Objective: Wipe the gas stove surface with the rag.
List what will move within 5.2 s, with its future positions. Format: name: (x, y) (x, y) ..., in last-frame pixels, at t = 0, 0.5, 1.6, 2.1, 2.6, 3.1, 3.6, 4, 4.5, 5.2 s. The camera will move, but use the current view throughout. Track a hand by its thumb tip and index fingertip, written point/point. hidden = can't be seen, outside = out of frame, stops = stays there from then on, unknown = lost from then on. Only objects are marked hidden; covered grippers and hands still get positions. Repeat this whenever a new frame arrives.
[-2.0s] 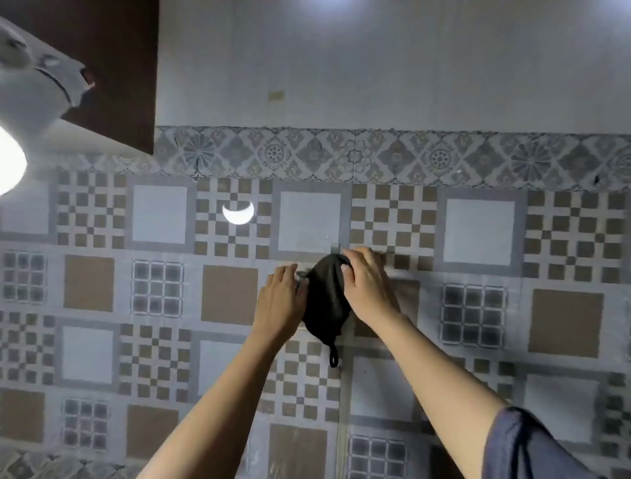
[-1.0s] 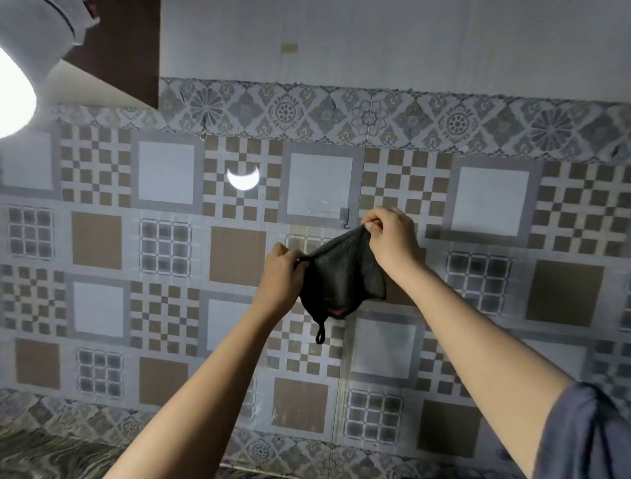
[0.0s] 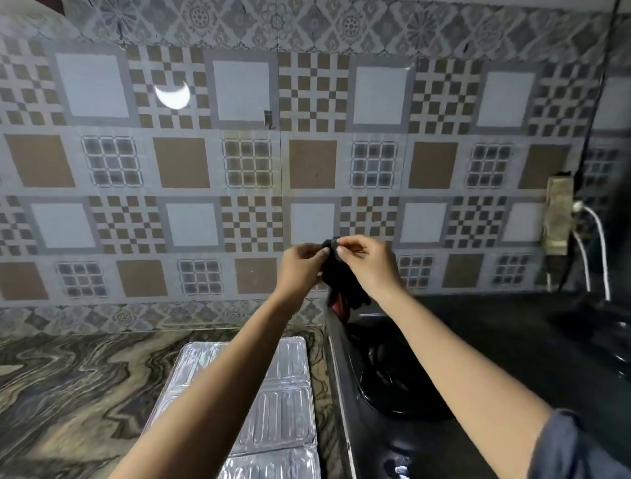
dark rag with red patch: (342, 278) (372, 277) (338, 303) (338, 323) (337, 314) (333, 307) (349, 298) (374, 298) (406, 298) (454, 300)
left hand: (326, 249)/(332, 251) (362, 249)/(367, 245) (337, 345)/(330, 338) (337, 346)/(341, 337) (339, 334)/(337, 319) (334, 326)/(334, 307) (337, 307)/(333, 301) (349, 306)/(336, 294) (368, 299)/(359, 295) (416, 296)/(412, 298)
right hand: (339, 248)/(336, 241) (364, 267)/(373, 233) (341, 303)/(324, 290) (331, 318)/(315, 316) (330, 308)/(316, 299) (325, 303)/(314, 297) (340, 294)/(341, 291) (365, 294)/(364, 288) (398, 293)/(393, 289) (446, 292)/(438, 288)

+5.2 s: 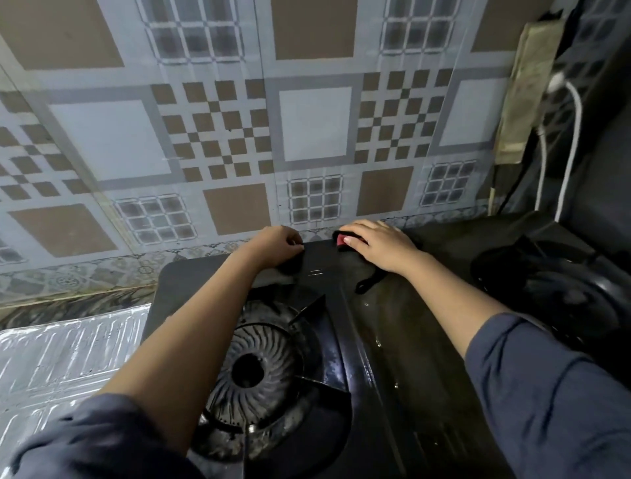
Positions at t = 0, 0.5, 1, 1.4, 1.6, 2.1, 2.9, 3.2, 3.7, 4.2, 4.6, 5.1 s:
dark rag with red patch: (357, 245) (405, 236) (461, 227) (490, 222) (505, 220) (516, 218) (472, 231) (427, 245) (400, 258) (355, 276) (407, 275) (439, 277)
left hand: (302, 245)/(301, 245) (363, 235)/(360, 234) (417, 228)/(411, 226) (444, 224)/(439, 223) (448, 224)/(443, 224) (446, 226)/(440, 220) (379, 239)/(373, 229) (352, 245)/(346, 233) (336, 259)/(329, 236) (314, 275)/(314, 246) (318, 272)/(315, 247) (318, 274)/(316, 252)
right hand: (344, 236)/(340, 227) (395, 229)/(388, 219) (453, 222)/(442, 211) (486, 219)/(469, 210) (500, 217)/(485, 208) (517, 219)/(511, 193) (468, 235)/(446, 220) (429, 249)/(406, 232) (394, 254)/(382, 235) (349, 270)/(334, 255) (403, 273)/(392, 254) (436, 277)/(445, 259)

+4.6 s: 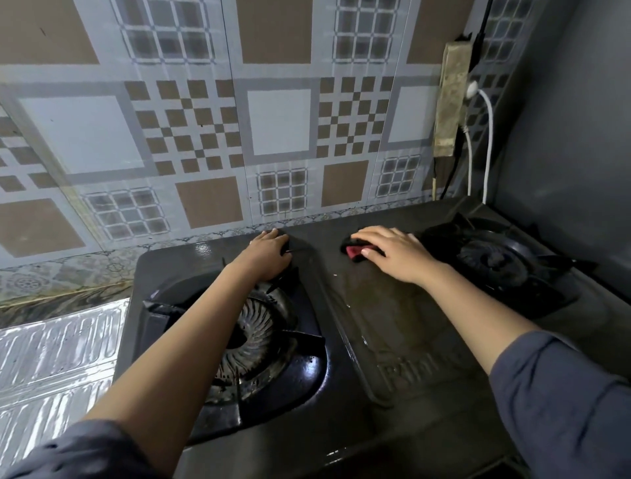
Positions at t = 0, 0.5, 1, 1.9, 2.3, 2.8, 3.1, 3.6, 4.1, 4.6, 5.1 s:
dark rag with red patch: (367, 249) (393, 249) (331, 282) (390, 232) (383, 252) (397, 267) (408, 264) (407, 282) (375, 318) (453, 311) (403, 317)
left hand: (290, 251)/(286, 231) (291, 253)/(287, 235) (289, 255)/(286, 236) (293, 252)/(290, 237) (295, 254)/(294, 245) (329, 266)/(318, 261) (343, 272)/(331, 266) (338, 300)/(330, 273) (326, 303)/(327, 283) (325, 303)/(330, 284) (325, 302)/(329, 289)
right hand: (363, 246)/(353, 232) (391, 248)/(397, 234) (322, 276)/(308, 262) (384, 236)/(398, 218) (381, 248)/(371, 235) (393, 266)/(386, 247) (405, 263)/(403, 245) (408, 282)/(401, 259) (366, 316)/(347, 296) (445, 310)/(444, 286) (395, 315)/(396, 288)

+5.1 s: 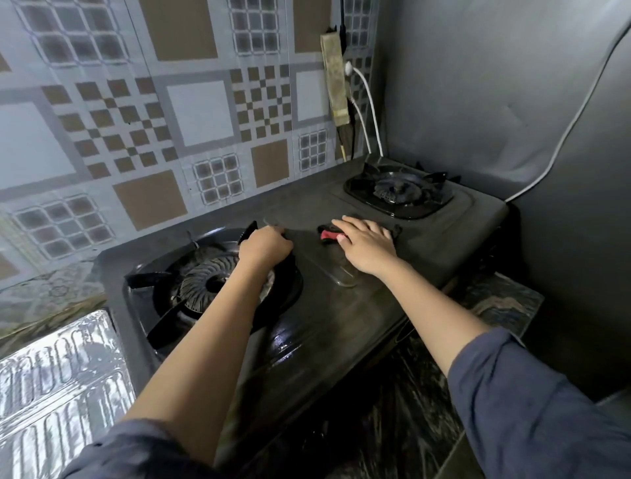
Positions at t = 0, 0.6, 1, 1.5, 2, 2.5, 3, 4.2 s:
dark rag with red patch: (347, 235) (396, 243) (390, 252) (382, 254) (387, 260) (364, 295) (407, 274) (474, 194)
left hand: (286, 241)/(286, 235) (284, 244)/(285, 239) (283, 243)/(282, 247) (322, 249)/(313, 246) (333, 263)/(332, 246) (323, 272)/(327, 251) (333, 264)/(328, 257) (372, 238)/(356, 230)
right hand: (341, 233)/(336, 217) (390, 244)/(377, 228) (382, 249)/(377, 232) (376, 252)/(365, 237) (381, 257)/(373, 240) (354, 294)/(341, 280) (401, 275)/(380, 262) (474, 193)/(466, 185)

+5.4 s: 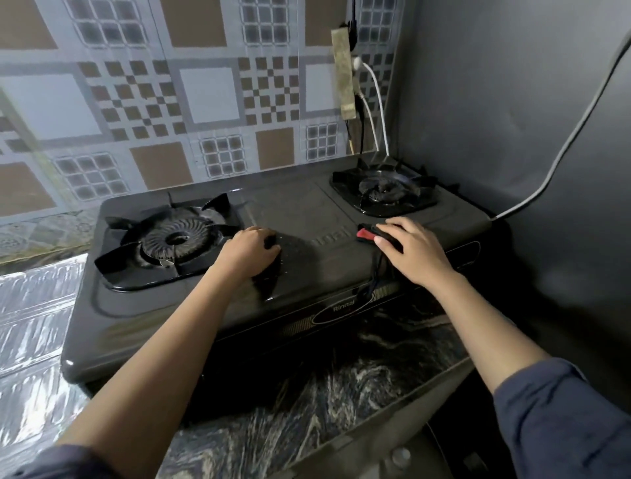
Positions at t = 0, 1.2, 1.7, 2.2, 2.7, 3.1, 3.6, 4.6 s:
dark rag with red patch: (383, 237) (245, 277) (224, 294) (148, 326) (71, 347) (87, 361) (216, 314) (340, 254)
left hand: (277, 246)/(273, 232) (187, 341)/(132, 308) (133, 365)/(49, 347) (127, 380)/(54, 365) (123, 400)/(91, 368) (124, 403)/(91, 366) (127, 394)/(86, 366) (128, 391)/(78, 374)
right hand: (377, 237)/(379, 225) (238, 294)/(227, 261) (220, 310)/(205, 269) (138, 343)/(123, 295) (50, 367)/(45, 315) (110, 377)/(64, 345) (215, 336)/(210, 296) (341, 250)/(346, 237)

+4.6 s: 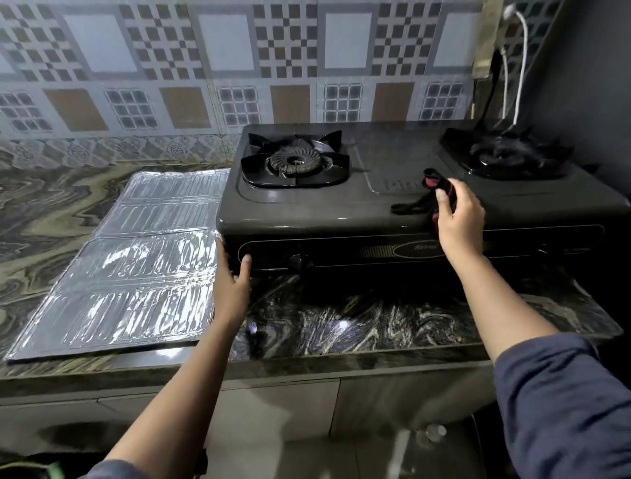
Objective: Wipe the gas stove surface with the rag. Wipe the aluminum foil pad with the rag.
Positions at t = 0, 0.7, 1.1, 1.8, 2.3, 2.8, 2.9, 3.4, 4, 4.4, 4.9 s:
dark rag with red patch: (436, 196) (286, 171) (163, 144) (203, 199) (209, 184) (174, 183) (163, 182) (154, 191) (187, 197) (123, 203) (188, 205)
left hand: (248, 254)/(221, 233) (194, 241)/(190, 229) (103, 210)/(95, 199) (108, 226)/(97, 215) (108, 227)/(101, 215) stops
right hand: (439, 189)/(447, 182) (285, 161)/(287, 148) (160, 132)/(161, 126) (199, 194)/(213, 190) (200, 183)/(220, 174) (162, 181)/(180, 170) (148, 182)/(165, 170) (152, 195)/(151, 183) (174, 195)/(191, 185) (118, 209)/(113, 197) (184, 213)/(185, 201)

